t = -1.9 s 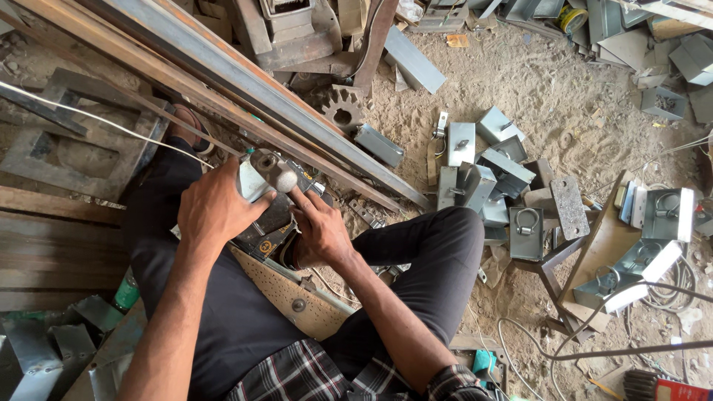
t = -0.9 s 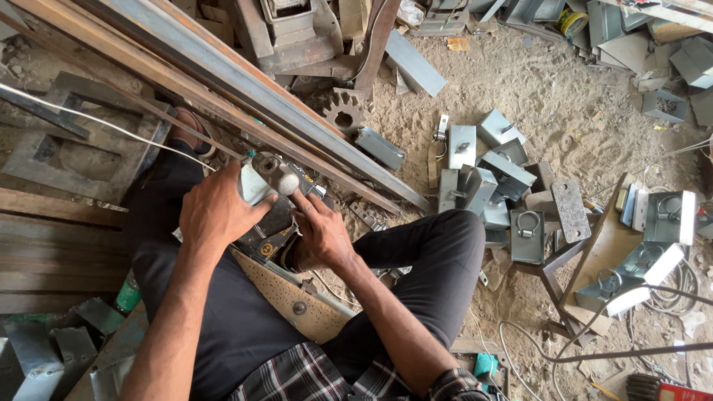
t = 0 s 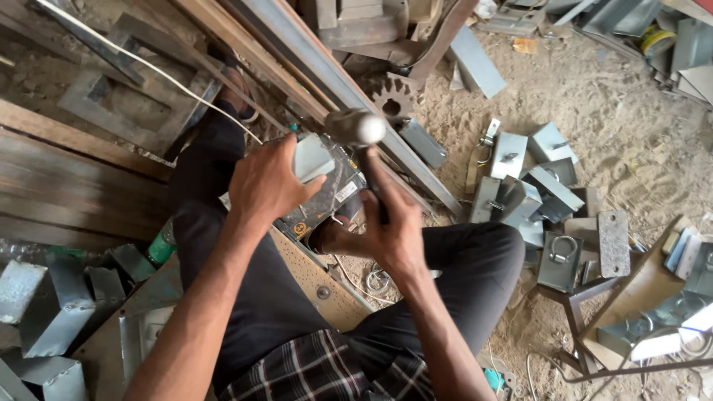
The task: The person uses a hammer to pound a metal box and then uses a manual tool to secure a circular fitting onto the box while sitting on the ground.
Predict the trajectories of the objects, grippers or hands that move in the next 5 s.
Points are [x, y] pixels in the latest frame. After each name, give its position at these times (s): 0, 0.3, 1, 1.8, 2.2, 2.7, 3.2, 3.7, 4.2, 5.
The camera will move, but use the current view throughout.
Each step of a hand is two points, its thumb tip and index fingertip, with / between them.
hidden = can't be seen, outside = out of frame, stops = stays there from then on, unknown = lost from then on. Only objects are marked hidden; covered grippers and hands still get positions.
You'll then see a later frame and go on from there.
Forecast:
ball-peen hammer: [369, 163] [373, 165] [351, 157] [403, 183] [407, 183] [404, 184] [396, 161] [351, 163] [340, 172] [357, 166]
open sheet-metal box with ring fitting: [311, 160] [310, 158] [309, 161] [281, 178] [304, 167] [281, 167] [276, 166] [274, 158] [288, 169] [303, 171]
left hand: [322, 174]/[294, 137] [322, 174]/[294, 139] [324, 173]/[298, 148] [279, 150]/[260, 138] [326, 193]/[313, 147] [294, 167]/[297, 136] [298, 164]/[288, 140] [295, 153]/[285, 133] [295, 175]/[280, 136] [322, 188]/[295, 137]
right hand: [364, 198]/[374, 152] [370, 193]/[371, 147] [356, 196]/[357, 149] [398, 202]/[410, 172] [401, 205]/[410, 173] [399, 200]/[412, 172] [391, 194]/[402, 150] [363, 208]/[362, 158] [358, 230]/[351, 166] [365, 202]/[369, 163]

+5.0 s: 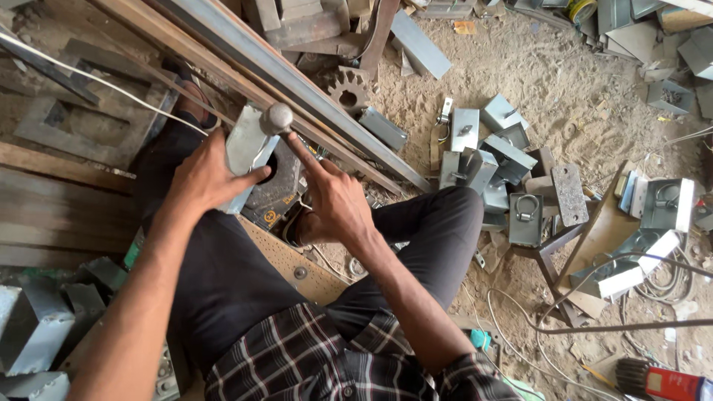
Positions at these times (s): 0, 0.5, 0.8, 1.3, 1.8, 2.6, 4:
ball-peen hammer: [290, 140] [290, 142] [290, 137] [283, 158] [277, 157] [278, 155] [308, 121]
left hand: [266, 170]/[232, 127] [218, 125]/[219, 126] [220, 130]/[225, 140] [221, 130]/[226, 142] [221, 131]/[226, 144] [223, 128]/[227, 140] [233, 130]/[227, 131]
right hand: [306, 175]/[299, 134] [307, 176]/[295, 136] [305, 176]/[297, 135] [299, 187]/[287, 150] [296, 186]/[283, 148] [297, 186]/[282, 148] [318, 153]/[313, 114]

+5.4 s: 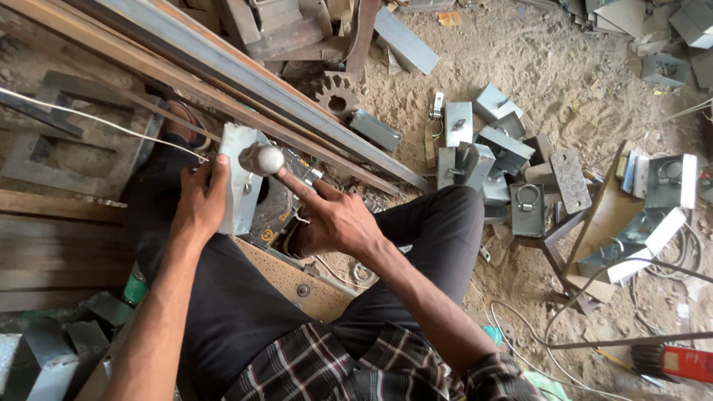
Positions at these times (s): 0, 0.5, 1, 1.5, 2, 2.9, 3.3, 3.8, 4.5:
ball-peen hammer: [284, 177] [298, 193] [293, 227] [279, 263] [277, 248] [309, 303] [309, 303] [309, 303] hidden
open sheet-metal box with ring fitting: [239, 179] [238, 179] [244, 174] [242, 177] [243, 180] [240, 181] [269, 182] [408, 141] hidden
left hand: [222, 161]/[222, 162] [218, 160]/[218, 161] [254, 169]/[229, 166] [257, 170]/[230, 162] [258, 177]/[235, 176] [256, 184]/[226, 164] [248, 187]/[255, 178] [263, 220]/[238, 192] [238, 238]/[222, 224]
right hand: [312, 212]/[286, 169] [314, 215]/[299, 184] [308, 238]/[298, 203] [296, 276]/[286, 257] [274, 265]/[258, 260] [275, 265]/[270, 263] [333, 190]/[311, 170] [421, 154]/[409, 156] [421, 150]/[425, 141]

